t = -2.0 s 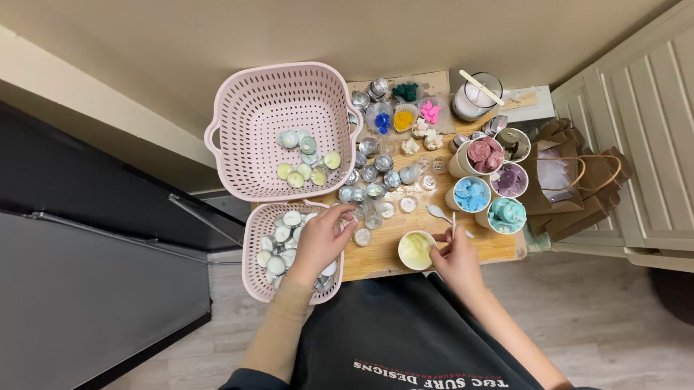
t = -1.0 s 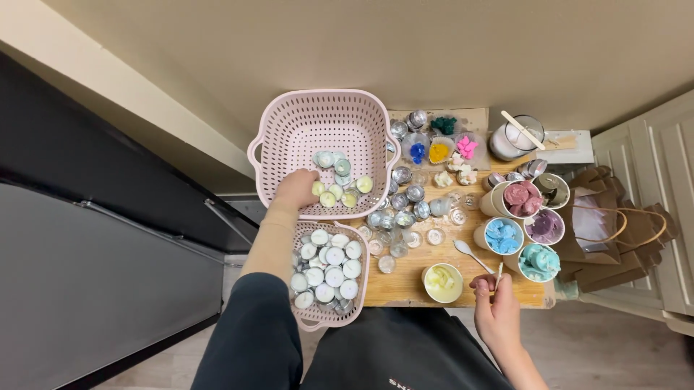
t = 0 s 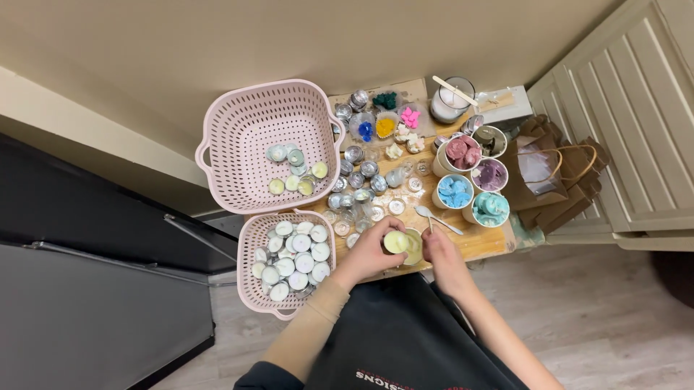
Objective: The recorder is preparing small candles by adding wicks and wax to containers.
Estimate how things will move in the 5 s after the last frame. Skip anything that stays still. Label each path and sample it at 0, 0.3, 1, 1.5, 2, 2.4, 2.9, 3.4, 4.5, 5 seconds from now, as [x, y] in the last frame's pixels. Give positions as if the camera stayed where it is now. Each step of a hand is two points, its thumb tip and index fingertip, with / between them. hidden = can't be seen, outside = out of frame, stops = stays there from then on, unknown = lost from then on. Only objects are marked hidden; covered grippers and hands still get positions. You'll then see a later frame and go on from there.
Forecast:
yellow tealight candle in metal tin: [395, 243] [393, 245] [398, 253] [407, 256] [415, 254] [413, 255] [398, 259] [388, 264] [383, 260] [386, 265]
small wooden stick: [430, 225] [415, 240] [413, 259] [422, 260] [427, 258] [426, 256] [410, 258] [401, 260] [402, 263] [402, 266]
left hand: [407, 256]/[403, 232] [411, 260]/[402, 239] [413, 261]/[414, 245] [420, 264]/[417, 250] [430, 262]/[425, 252] [429, 262]/[423, 252] [415, 264]/[405, 252] [406, 271]/[393, 260] [367, 244]/[394, 245] [365, 243]/[391, 255]
right hand: [430, 237]/[423, 242] [426, 248]/[428, 247] [426, 265]/[436, 271] [429, 258]/[437, 266] [435, 253]/[445, 263] [432, 251]/[439, 258] [414, 253]/[423, 260] [413, 263]/[410, 256] [414, 267]/[412, 264] [412, 270]/[416, 269]

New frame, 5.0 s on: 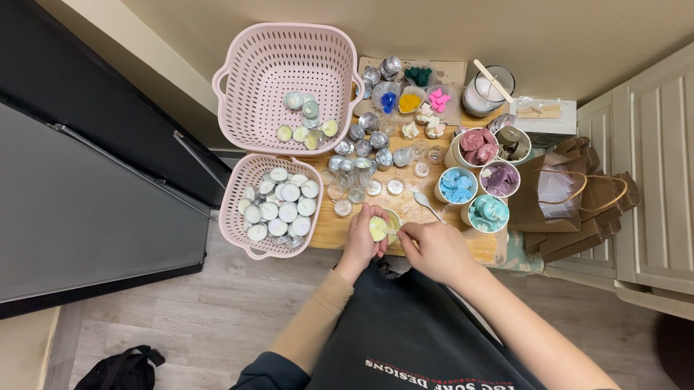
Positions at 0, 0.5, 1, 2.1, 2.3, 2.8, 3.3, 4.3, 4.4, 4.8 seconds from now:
left hand: [364, 203]/[386, 222] [377, 208]/[391, 224] [376, 212]/[387, 226] [367, 208]/[379, 224] [370, 209]/[380, 223] [368, 206]/[378, 225] [381, 211]/[384, 225] [377, 214]/[386, 229] stops

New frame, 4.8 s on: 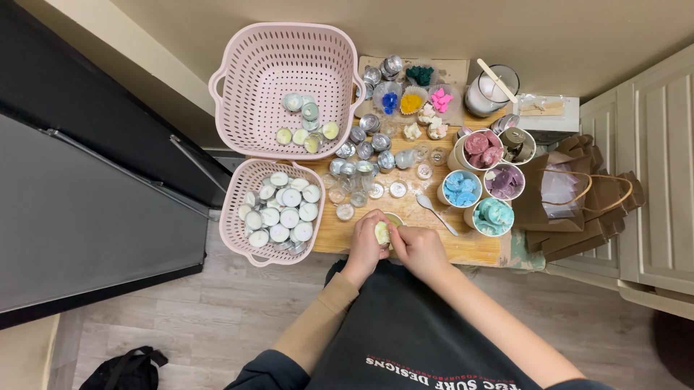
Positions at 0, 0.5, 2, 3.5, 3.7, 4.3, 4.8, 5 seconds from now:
small wooden stick: hidden hidden hidden [396, 224] [397, 226] [399, 236] stops
left hand: [375, 216]/[386, 226] [373, 210]/[383, 221] [373, 207]/[385, 215] [387, 240]/[394, 211] [395, 245]/[396, 217] [401, 244]/[396, 232] stops
right hand: [391, 232]/[399, 243] [392, 225]/[398, 236] [394, 239]/[386, 228] [407, 230]/[405, 227] [406, 230]/[406, 229] [410, 239]/[410, 239] [406, 240]/[406, 239] [404, 239]/[405, 242]

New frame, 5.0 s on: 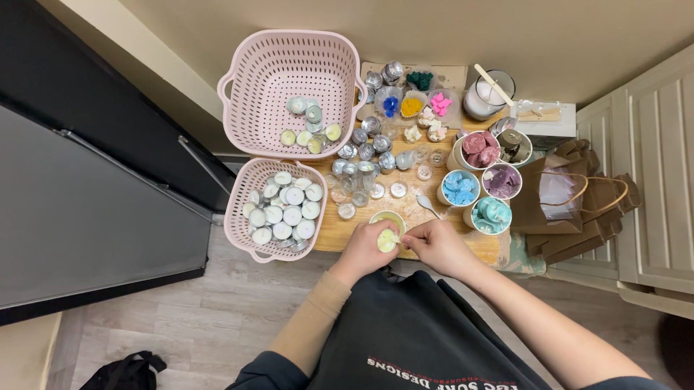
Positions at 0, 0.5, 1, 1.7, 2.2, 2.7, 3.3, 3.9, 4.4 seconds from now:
yellow tealight candle in metal tin: [386, 241] [386, 236] [391, 241] [385, 231] [379, 223] [378, 226] [385, 232] [383, 230] [386, 224]
left hand: [400, 245]/[394, 235] [402, 237]/[393, 230] [403, 247]/[399, 236] [399, 241]/[391, 228] [385, 235]/[387, 215] [395, 238]/[383, 218] [396, 237]/[393, 227] [398, 237]/[391, 228] [390, 232]/[394, 224]
right hand: [405, 240]/[406, 243] [396, 235]/[397, 241] [399, 243]/[404, 241] [403, 237]/[408, 233] [414, 240]/[402, 224] [408, 234]/[407, 233] [405, 235]/[408, 245] [401, 234]/[401, 244] [403, 230]/[406, 240]

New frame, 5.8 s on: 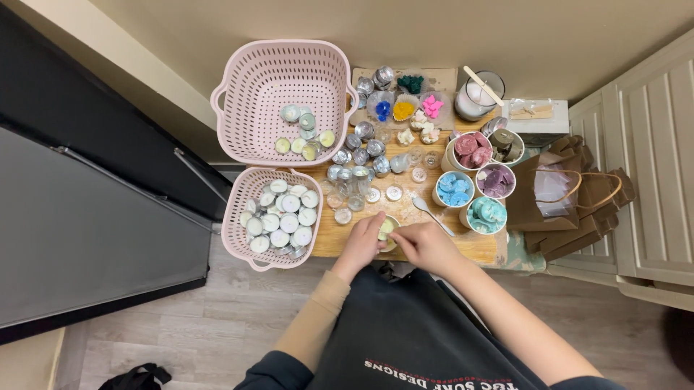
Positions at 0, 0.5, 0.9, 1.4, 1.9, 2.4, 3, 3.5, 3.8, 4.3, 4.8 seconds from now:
small wooden stick: [389, 234] [391, 223] [394, 219] [392, 221] [394, 221] [397, 218] [396, 221] [396, 223] [402, 222] [403, 230] hidden
left hand: [381, 214]/[388, 230] [375, 209]/[386, 221] [371, 199]/[389, 217] [388, 208]/[381, 226] [391, 215]/[388, 225] [393, 217]/[392, 220] [391, 215]/[390, 219] [393, 216]/[389, 224] [399, 232]/[399, 218] [400, 246]/[399, 232] [401, 247]/[398, 233]
right hand: [392, 238]/[394, 239] [396, 226]/[402, 231] [395, 227]/[405, 233] [397, 232]/[403, 234] [396, 228]/[401, 231] [399, 222]/[406, 230] [399, 229]/[400, 230] [401, 230]/[399, 230] [404, 226]/[406, 229] [408, 238]/[416, 240] [403, 251]/[408, 250]

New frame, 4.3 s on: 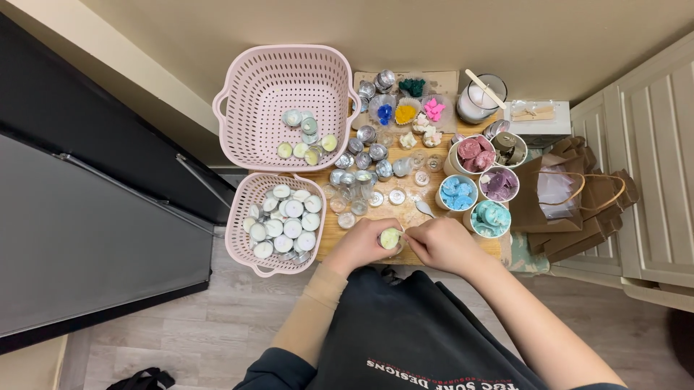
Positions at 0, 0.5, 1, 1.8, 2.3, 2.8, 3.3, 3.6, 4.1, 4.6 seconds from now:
yellow tealight candle in metal tin: [389, 238] [389, 236] [389, 241] [393, 237] [395, 225] [390, 229] [391, 235] [389, 235] [387, 233] [385, 229]
left hand: [400, 249]/[399, 235] [401, 250]/[397, 236] [402, 250]/[398, 239] [404, 239]/[399, 231] [403, 232]/[403, 222] [380, 213]/[396, 225] [382, 218]/[397, 228] [380, 217]/[395, 229] [378, 217]/[393, 228] [374, 214]/[385, 222]
right hand: [408, 241]/[416, 243] [403, 254]/[408, 253] [400, 257]/[404, 256] [409, 238]/[421, 247] [414, 231]/[420, 240] [402, 236]/[410, 243] [400, 233]/[409, 245] [401, 235]/[407, 247] [395, 231]/[401, 249] [397, 231]/[401, 244]

